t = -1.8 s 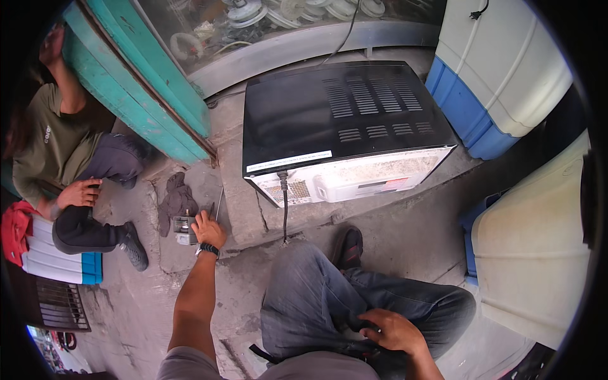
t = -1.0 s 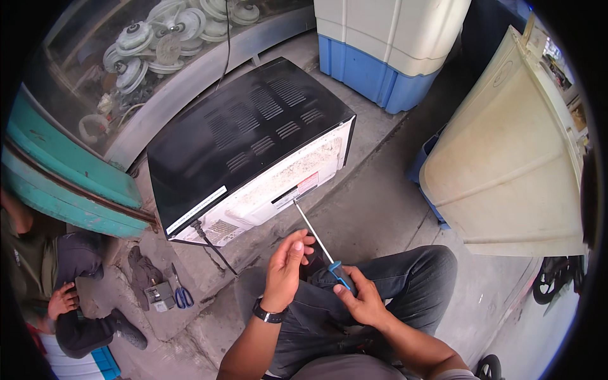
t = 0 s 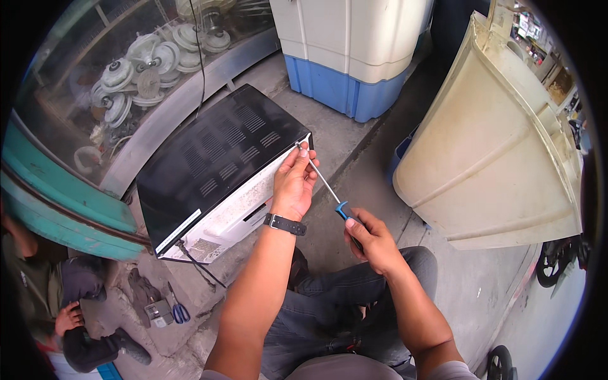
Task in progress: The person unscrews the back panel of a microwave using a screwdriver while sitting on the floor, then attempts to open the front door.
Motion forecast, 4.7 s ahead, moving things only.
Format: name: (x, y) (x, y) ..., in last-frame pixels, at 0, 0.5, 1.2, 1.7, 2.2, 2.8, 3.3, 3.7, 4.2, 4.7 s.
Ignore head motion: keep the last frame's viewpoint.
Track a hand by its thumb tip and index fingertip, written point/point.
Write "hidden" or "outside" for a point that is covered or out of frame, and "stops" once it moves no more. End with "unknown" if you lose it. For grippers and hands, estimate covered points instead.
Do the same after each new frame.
blue and black screwdriver: (339, 202) (343, 194) (350, 190) (343, 190) (347, 191) (349, 194) (349, 191) (343, 196) (338, 201) (344, 195)
left hand: (306, 152)/(308, 145) (298, 154)/(295, 125) (324, 158)/(331, 158) (317, 158)/(319, 163) (316, 157)/(320, 161) (323, 160)/(324, 164) (317, 158)/(321, 159) (311, 158)/(316, 156) (306, 154)/(311, 157) (303, 153)/(309, 151)
right hand: (348, 221)/(342, 219) (370, 199)/(352, 201) (364, 213)/(358, 201) (370, 214)/(364, 203) (381, 212)/(375, 198) (370, 231)/(377, 210) (380, 222)/(374, 207) (386, 220)/(365, 221) (366, 230)/(370, 214) (367, 229)/(372, 212)

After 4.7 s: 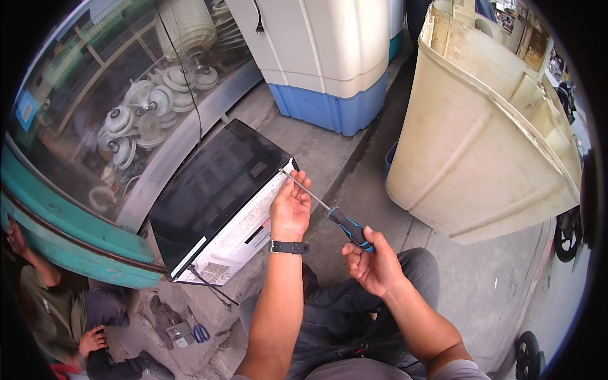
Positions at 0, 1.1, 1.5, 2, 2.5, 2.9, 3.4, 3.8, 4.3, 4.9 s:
blue and black screwdriver: (330, 210) (344, 231) stops
left hand: (290, 177)/(296, 174) (320, 207)/(319, 201) (318, 207)/(316, 201) (319, 205)/(317, 200) (317, 203)/(317, 202) (316, 204)/(319, 202) (319, 202)/(321, 202) (316, 204)/(322, 202) (321, 202)/(322, 203) (320, 201)/(322, 203)
right hand: (351, 239)/(356, 222) (352, 242)/(355, 236) (351, 242)/(353, 236) (354, 233)/(353, 237) (359, 228)/(356, 234) (357, 240)/(357, 242) (359, 240)/(361, 244) (356, 243)/(358, 246) (357, 244)/(360, 244) (354, 245)/(361, 235)

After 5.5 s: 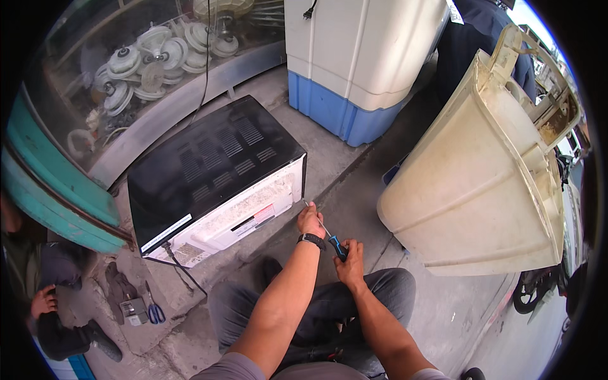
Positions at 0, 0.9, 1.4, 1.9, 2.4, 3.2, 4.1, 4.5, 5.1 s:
blue and black screwdriver: (330, 236) (330, 240) (340, 282) (272, 315) (248, 320) (216, 308) (221, 304) (224, 302) (218, 304)
left hand: (307, 203)/(310, 203) (310, 197)/(311, 200) (284, 240)/(291, 244) (164, 292)/(162, 291) (160, 295)/(157, 288) (201, 272)/(203, 266) (203, 273)/(202, 265) (204, 270)/(201, 265) (213, 317)/(219, 315)
right hand: (334, 254)/(346, 243) (332, 256)/(344, 243) (348, 299)/(352, 293) (289, 332)/(290, 322) (257, 338)/(259, 334) (211, 323)/(213, 317) (222, 315)/(221, 308) (224, 311)/(221, 302) (213, 314)/(218, 305)

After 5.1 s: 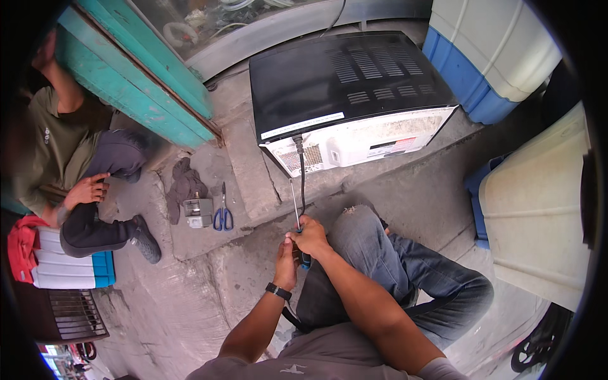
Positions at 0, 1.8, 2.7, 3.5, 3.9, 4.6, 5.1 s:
blue and black screwdriver: (298, 226) (293, 227) (291, 228) (291, 237) (285, 259) (283, 216) (283, 217)
left hand: (288, 238)/(293, 238) (291, 250)/(302, 248) (286, 188)/(280, 187) (274, 184)/(274, 190) (232, 200)/(226, 205) (268, 159)/(273, 148) (271, 159)/(275, 149)
right hand: (290, 235)/(297, 227) (282, 237)/(292, 225) (279, 235)/(289, 228) (283, 247)/(285, 240) (277, 265)/(276, 257) (280, 226)/(276, 205) (282, 224)/(274, 207)

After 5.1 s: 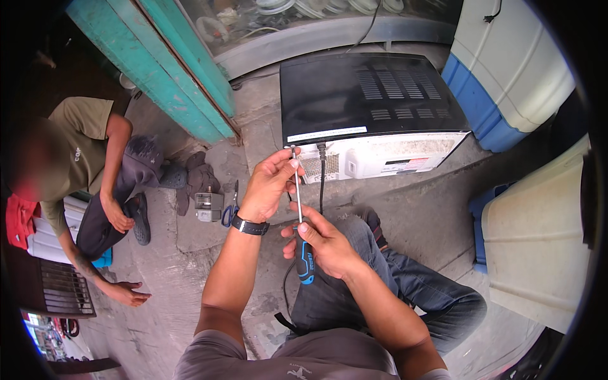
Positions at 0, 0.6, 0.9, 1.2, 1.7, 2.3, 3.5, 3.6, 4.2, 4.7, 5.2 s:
blue and black screwdriver: (300, 218) (301, 218) (304, 219) (302, 216) (302, 214) (300, 215) (295, 218) (294, 219) (294, 219) (292, 218) (285, 217)
left hand: (297, 161)/(301, 153) (296, 164)/(298, 166) (298, 163)/(299, 165) (295, 160)/(299, 162) (294, 159)/(299, 159) (301, 156)/(285, 130) (298, 150)/(281, 128) (297, 154)/(281, 138) (295, 178)/(293, 184) (290, 176)/(297, 177) (290, 170)/(290, 180)
right hand: (300, 224)/(292, 208) (294, 235)/(291, 216) (321, 226)/(288, 229) (305, 228)/(289, 233) (314, 244)/(286, 233) (302, 250)/(298, 238) (302, 273)/(297, 258) (286, 273)/(294, 255) (290, 268)/(293, 254) (298, 263)/(285, 251) (295, 259)/(280, 243)

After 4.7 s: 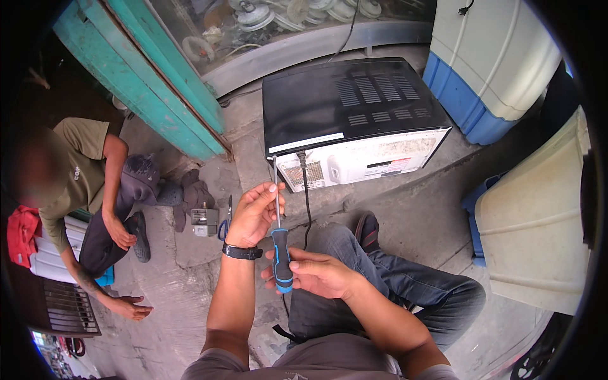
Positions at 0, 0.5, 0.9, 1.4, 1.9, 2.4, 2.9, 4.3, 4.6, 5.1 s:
blue and black screwdriver: (279, 226) (273, 225) (280, 226) (275, 226) (278, 226) (283, 225) (282, 227) (449, 172) (434, 152) (449, 122)
black microwave with white back panel: (351, 122) (351, 122) (351, 122) (351, 122) (351, 122) (351, 122) (351, 122) (351, 122) (355, 118) (365, 115)
left hand: (275, 186)/(283, 187) (275, 180)/(277, 190) (271, 180)/(285, 183) (270, 177)/(280, 182) (274, 177)/(282, 180) (275, 171)/(284, 172) (273, 167)/(282, 166) (239, 186)/(240, 190) (257, 156)/(277, 143) (357, 160)/(332, 150)
right hand: (286, 268)/(275, 257) (283, 264)/(269, 251) (279, 261)/(272, 248) (283, 247)/(274, 249) (269, 248)/(270, 240) (273, 242)/(269, 233) (279, 238)/(276, 233) (433, 155)/(458, 155) (421, 138)/(441, 135) (440, 105)/(444, 102)

